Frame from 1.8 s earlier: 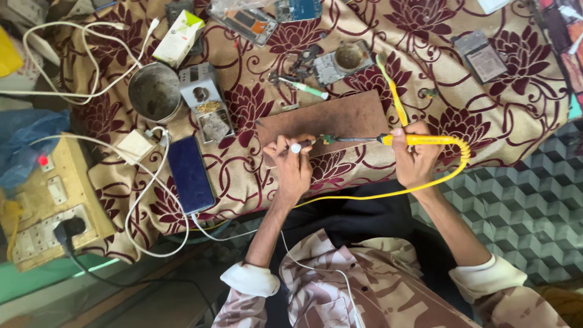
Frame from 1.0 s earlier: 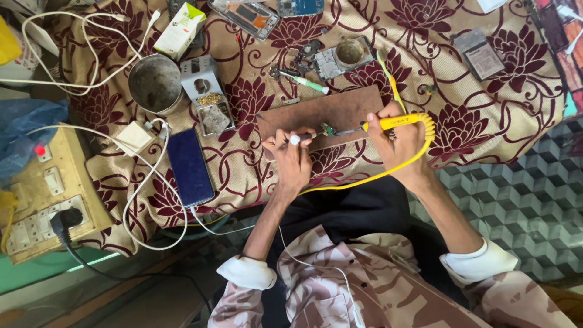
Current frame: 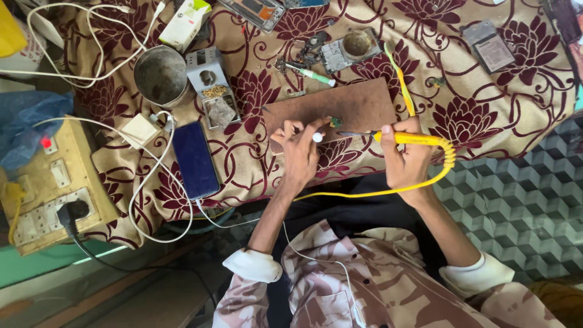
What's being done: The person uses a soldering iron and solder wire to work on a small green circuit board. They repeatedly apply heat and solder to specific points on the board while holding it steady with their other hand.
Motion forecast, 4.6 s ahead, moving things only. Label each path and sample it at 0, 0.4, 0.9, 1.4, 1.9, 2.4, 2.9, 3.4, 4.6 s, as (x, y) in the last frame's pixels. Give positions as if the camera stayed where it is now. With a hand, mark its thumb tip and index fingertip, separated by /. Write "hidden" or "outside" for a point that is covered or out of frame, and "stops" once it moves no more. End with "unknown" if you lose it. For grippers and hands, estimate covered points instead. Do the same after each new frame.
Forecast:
yellow soldering iron: (389, 137) (389, 122) (404, 133) (411, 146) (393, 160) (395, 148) (384, 161) (396, 148) (398, 134)
small screwdriver with white cap: (321, 133) (317, 132) (316, 138) (319, 113) (293, 134) (290, 134) (301, 134) stops
small green circuit board: (334, 122) (336, 114) (339, 115) (337, 115) (326, 133) (329, 128) (329, 129) (329, 124) (330, 130)
left hand: (314, 137)/(328, 120) (317, 136)/(324, 125) (321, 139)/(330, 134) (321, 117)/(328, 118) (293, 137)/(296, 131) (291, 136)/(295, 135) (299, 140)/(304, 133) (297, 140)/(302, 132) (301, 138)/(304, 132)
right hand: (384, 128)/(390, 135) (384, 118)/(391, 121) (404, 131)/(407, 135) (416, 144)/(417, 146) (406, 160)/(404, 154) (400, 148)/(399, 147) (393, 167)/(392, 157) (413, 149)/(405, 143) (422, 128)/(410, 128)

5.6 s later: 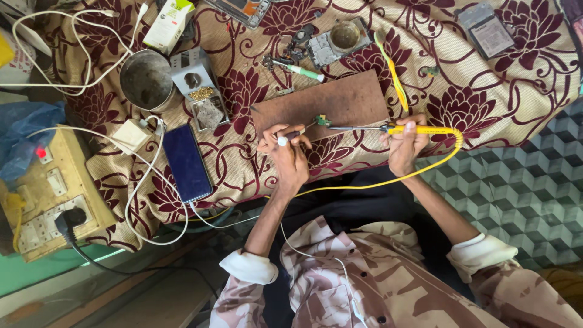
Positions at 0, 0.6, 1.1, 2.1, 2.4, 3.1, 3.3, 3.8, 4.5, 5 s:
left hand: (292, 140)/(295, 133) (290, 138)/(292, 128) (291, 138)/(293, 129) (303, 138)/(305, 134) (305, 141)/(303, 132) (303, 146)/(305, 135) stops
right hand: (413, 123)/(403, 123) (413, 123)/(402, 123) (413, 121)/(402, 121) (423, 119)/(411, 121) (426, 118)/(413, 121) (432, 117)/(416, 119) (429, 118)/(415, 119) (424, 119)/(411, 123) (424, 119)/(412, 122) (421, 123)/(411, 124)

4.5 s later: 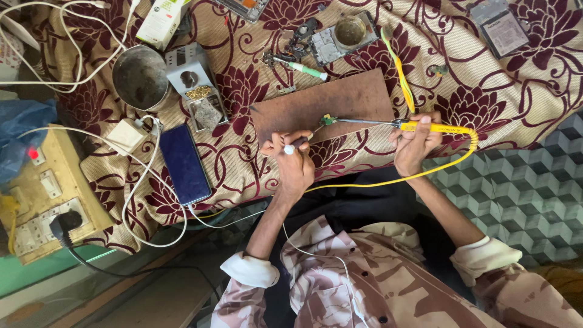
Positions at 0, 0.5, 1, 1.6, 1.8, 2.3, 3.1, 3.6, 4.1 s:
yellow soldering iron: (404, 126) (404, 127) (404, 128) (404, 128) (405, 127) (406, 129) (403, 111) (387, 104) (394, 92)
right hand: (429, 118)/(417, 121) (427, 123)/(416, 123) (428, 121)/(417, 122) (428, 121)/(418, 122) (425, 122)/(417, 123) (425, 121)/(419, 124) (410, 95)/(415, 109) (375, 92)/(391, 109) (391, 75)/(403, 99)

